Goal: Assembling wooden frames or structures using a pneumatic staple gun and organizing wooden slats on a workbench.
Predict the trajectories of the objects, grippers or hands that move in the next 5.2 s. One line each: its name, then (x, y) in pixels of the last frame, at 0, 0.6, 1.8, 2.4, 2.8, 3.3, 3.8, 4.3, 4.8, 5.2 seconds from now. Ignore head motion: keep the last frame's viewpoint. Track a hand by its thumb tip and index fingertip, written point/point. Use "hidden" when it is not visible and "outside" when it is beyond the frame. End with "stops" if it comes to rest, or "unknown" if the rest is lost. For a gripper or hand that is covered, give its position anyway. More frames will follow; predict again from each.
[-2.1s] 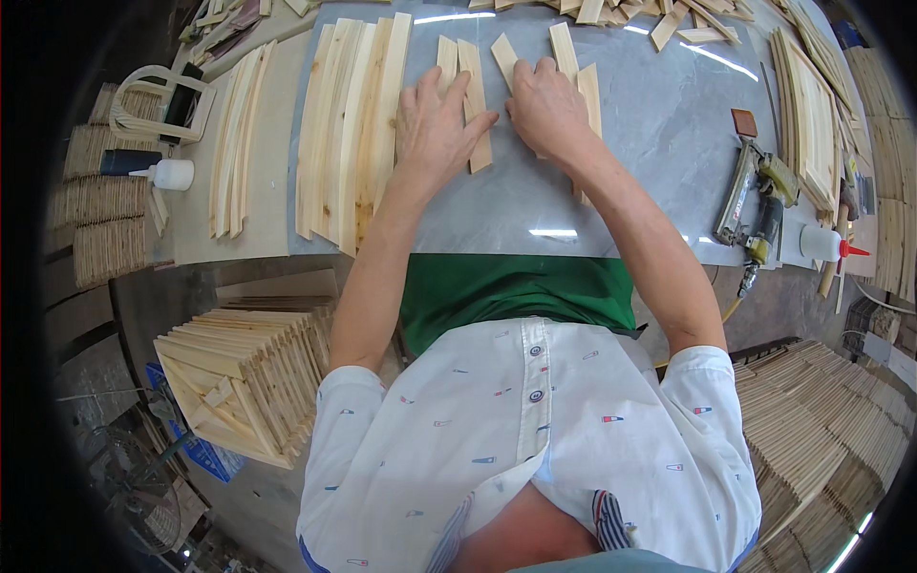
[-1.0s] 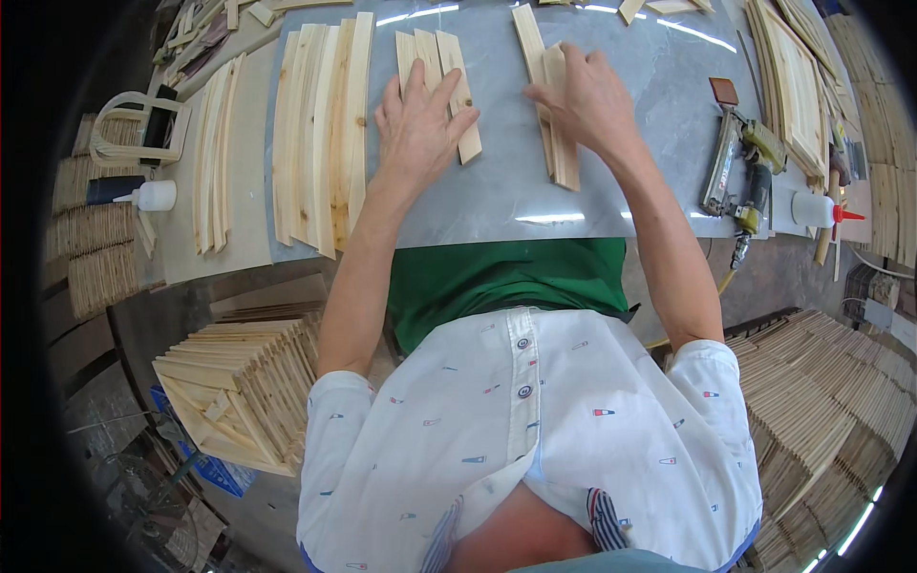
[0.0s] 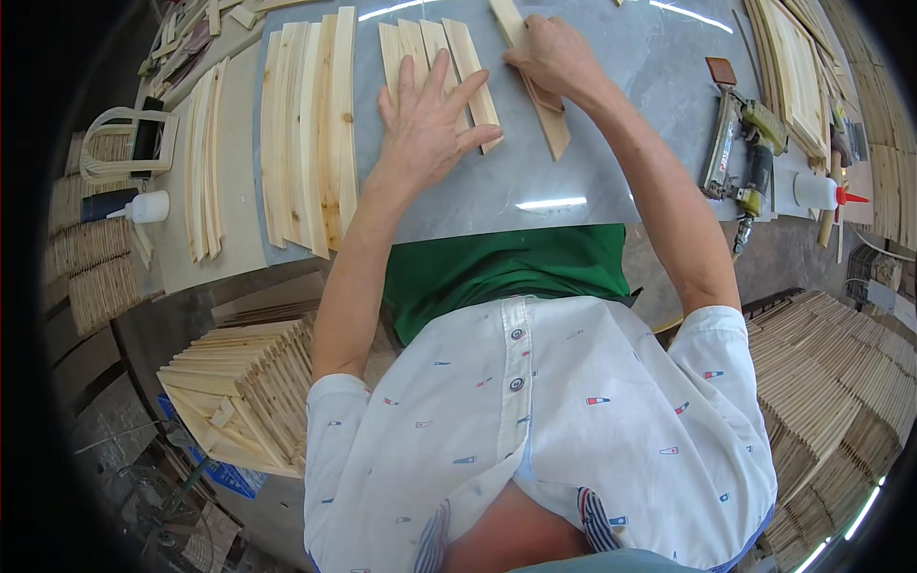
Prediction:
short mitred wooden slat: (393, 74) (393, 74) (393, 74) (394, 73) (393, 77) (384, 65) (372, 65) (373, 46) (359, 66) (359, 66)
short mitred wooden slat: (415, 74) (415, 74) (415, 74) (415, 74) (418, 81) (406, 70) (394, 64) (394, 50) (380, 61) (380, 61)
short mitred wooden slat: (446, 83) (446, 83) (446, 83) (446, 83) (435, 84) (425, 71) (415, 63) (417, 51) (401, 56) (401, 56)
short mitred wooden slat: (470, 87) (471, 87) (471, 87) (471, 87) (469, 85) (453, 74) (437, 62) (439, 52) (422, 54) (422, 54)
short mitred wooden slat: (521, 46) (530, 44) (616, 38) (522, 79) (514, 83) (498, 74) (481, 60) (480, 50) (465, 53) (465, 53)
short mitred wooden slat: (547, 112) (516, 83) (506, 92) (503, 88) (491, 88) (476, 77) (458, 63) (459, 54) (443, 55) (443, 55)
right hand: (508, 52)/(530, 39) (512, 21)/(512, 8) (621, 43)/(605, 28) (531, 86)/(535, 54) (517, 159)/(522, 98) (489, 155)/(490, 99) (473, 136)/(472, 86) (476, 124)/(473, 74) (503, 109)/(505, 77) (522, 108)/(518, 84)

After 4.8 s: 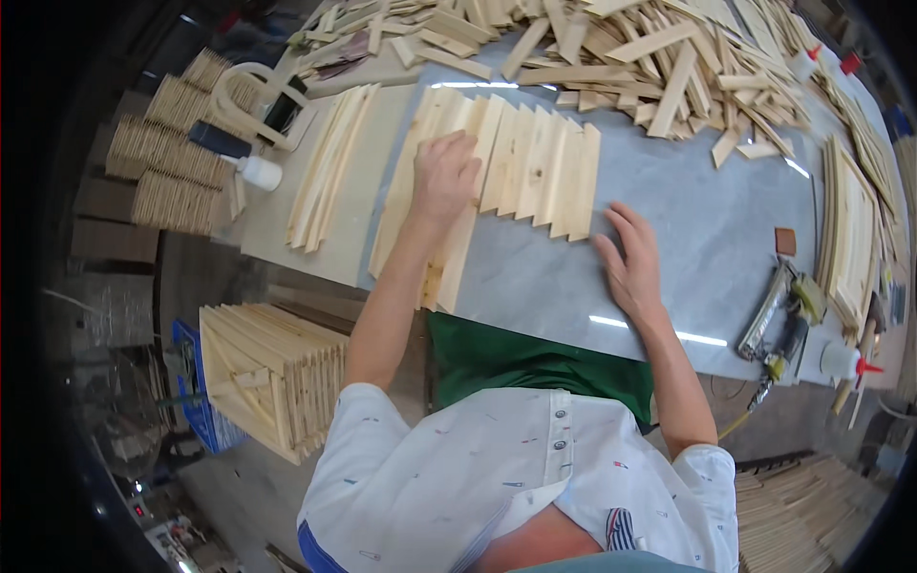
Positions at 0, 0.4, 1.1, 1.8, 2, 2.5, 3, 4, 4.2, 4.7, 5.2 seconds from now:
left hand: (472, 163)/(467, 137) (421, 75)/(408, 65) (413, 35)/(430, 2) (421, 34)/(426, 13) (421, 28)/(427, 11) (413, 23)/(420, 14) (365, 7)/(366, 0) (648, 287)/(678, 272) (649, 299)/(678, 276) (635, 296)/(647, 266) (641, 285)/(636, 256)
right hand: (597, 240)/(607, 212) (612, 244)/(615, 223) (631, 265)/(626, 258) stops

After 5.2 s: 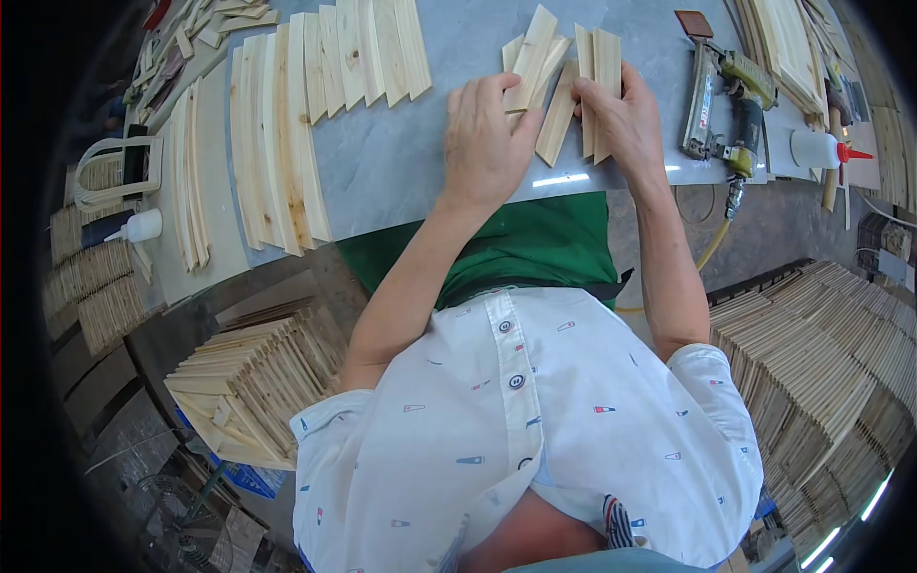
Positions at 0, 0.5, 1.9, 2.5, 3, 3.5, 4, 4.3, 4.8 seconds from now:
short mitred wooden slat: hidden hidden (564, 66) (539, 104) (521, 129) (488, 150) (486, 140) stops
short mitred wooden slat: hidden hidden (488, 131) (510, 104) stops
darker mitred wooden slat: hidden hidden (585, 87) (557, 102) (539, 77) (617, 94) (632, 131) (562, 162) (547, 119)
left hand: (529, 110)/(508, 81) (535, 82)/(500, 50) (498, 169)/(494, 136) (518, 146)/(505, 115) (518, 150)/(518, 115) (534, 115)/(537, 86) (583, 163)/(595, 139) (533, 143)/(553, 129) (454, 172)/(447, 121)
right hand: (581, 82)/(586, 78) (567, 69)/(582, 64) (554, 80)/(571, 80) (528, 84)/(535, 87) (524, 84)/(551, 72) (618, 56)/(596, 50) (662, 120)/(643, 100) (618, 173)/(618, 146) (559, 127)/(564, 112)

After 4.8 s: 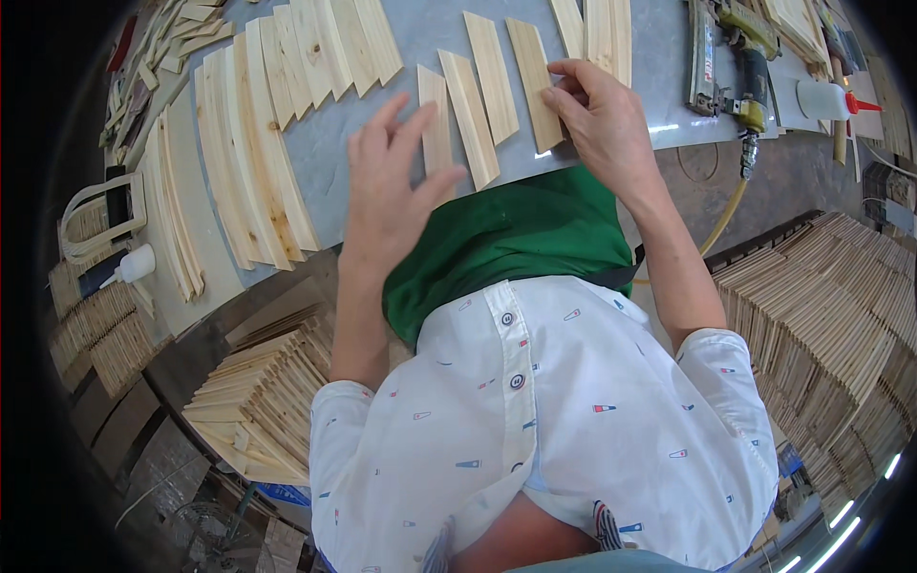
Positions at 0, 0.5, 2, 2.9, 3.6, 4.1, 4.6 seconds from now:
short mitred wooden slat: (436, 132) (446, 122) (454, 129) (450, 137) stops
short mitred wooden slat: (570, 32) (570, 32) (570, 32) (570, 32) (595, 21) (611, 42) outside
short mitred wooden slat: (599, 29) (599, 29) outside hidden hidden hidden hidden
left hand: (439, 158)/(423, 103) (465, 162)/(445, 110) (454, 153)/(439, 116) (435, 156)/(431, 122) (563, 38)/(590, 20) (582, 25)/(598, 20) outside
right hand: (550, 94)/(553, 77) (586, 52)/(610, 26) outside (704, 52)/(721, 38) (624, 45)/(633, 27) (619, 34)/(626, 16) (609, 50)/(615, 36)

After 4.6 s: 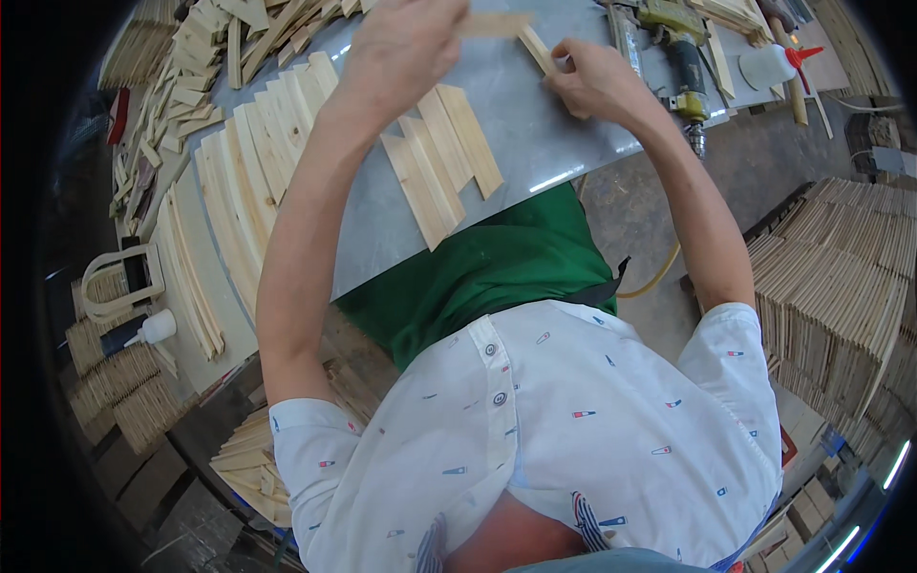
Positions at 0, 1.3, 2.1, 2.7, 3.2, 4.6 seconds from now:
short mitred wooden slat: (328, 93) (328, 93) (331, 99) (326, 111) stops
short mitred wooden slat: (414, 192) (413, 182) (432, 180) (432, 180) (423, 174) (397, 175)
short mitred wooden slat: (433, 173) (433, 173) (433, 173) (433, 173) (433, 173) (407, 164)
short mitred wooden slat: (484, 24) (490, 124) (489, 123) (489, 123) (489, 120) (475, 131)
short mitred wooden slat: (545, 60) (513, 116) (506, 115) (506, 115) (510, 121) (499, 127)
left hand: (456, 41)/(461, 19) (446, 221)/(407, 174) (308, 193)/(290, 173) (338, 196)/(311, 169) (458, 234)/(429, 171) (452, 223)/(424, 170)
right hand: (547, 84)/(553, 69) (519, 98)/(522, 80) (366, 154)/(341, 106) (385, 115)/(383, 62) (480, 107)/(467, 67) (511, 171)/(503, 115)

